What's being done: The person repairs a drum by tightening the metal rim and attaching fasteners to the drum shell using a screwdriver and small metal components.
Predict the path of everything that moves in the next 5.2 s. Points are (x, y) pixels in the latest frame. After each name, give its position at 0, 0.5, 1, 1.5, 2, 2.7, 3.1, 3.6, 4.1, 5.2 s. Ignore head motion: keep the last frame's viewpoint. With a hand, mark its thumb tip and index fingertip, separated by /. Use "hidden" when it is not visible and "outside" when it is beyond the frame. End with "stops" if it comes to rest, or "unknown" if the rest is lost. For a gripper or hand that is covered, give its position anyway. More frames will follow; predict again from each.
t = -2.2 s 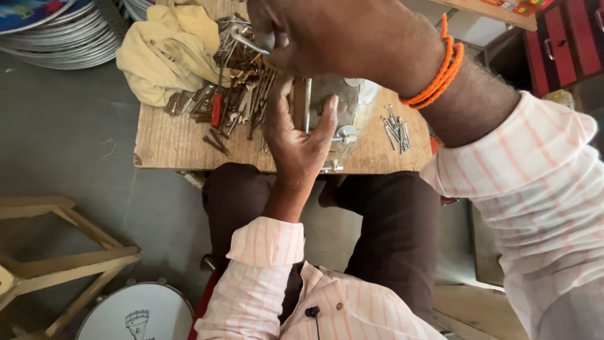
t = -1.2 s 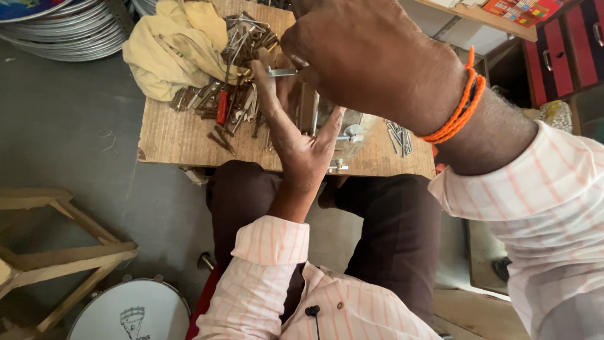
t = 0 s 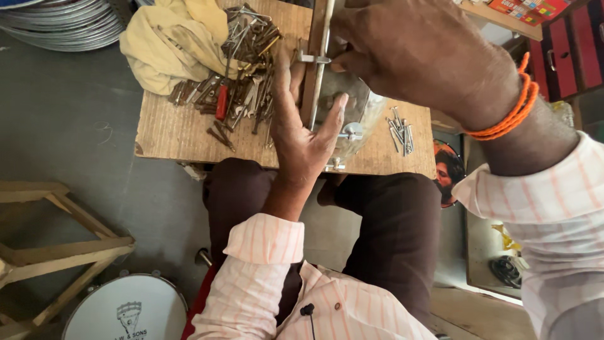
metal bowl-shaped drum: (344, 85) (354, 85) (365, 61) (362, 57) (341, 40) (351, 48) (364, 50) (361, 44) (358, 46) (362, 40)
silver hook bolt: (319, 59) (337, 66) (343, 66) (332, 63) (302, 62) (318, 65) (333, 60) (335, 57) (334, 57) (340, 64)
small silver nut: hidden hidden hidden hidden hidden hidden (420, 95) (374, 66) (373, 64) (377, 71)
left hand: (345, 96)/(280, 55) (347, 100)/(294, 54) (340, 97)/(310, 56) (331, 93)/(297, 60) (316, 97)/(264, 61) (325, 96)/(284, 63) (331, 91)/(298, 53) (333, 89)/(298, 51) (333, 88)/(298, 50) (336, 94)/(303, 49)
right hand: (341, 66)/(346, 43) (356, 70)/(352, 51) (464, 42)/(470, 39) (401, 130)/(400, 131) (431, 135)/(430, 136) (416, 140)/(416, 137) (422, 101)/(428, 95) (375, 71)/(381, 59) (373, 68)/(382, 57) (373, 75)/(388, 60)

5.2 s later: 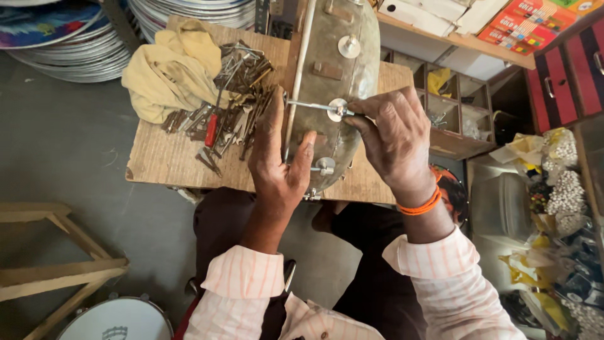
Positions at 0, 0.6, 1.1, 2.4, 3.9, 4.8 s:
right hand: (346, 115)/(357, 103) (344, 124)/(346, 106) (341, 129)/(349, 106) (342, 121)/(354, 109) (342, 118)/(351, 110) (337, 118)/(345, 108)

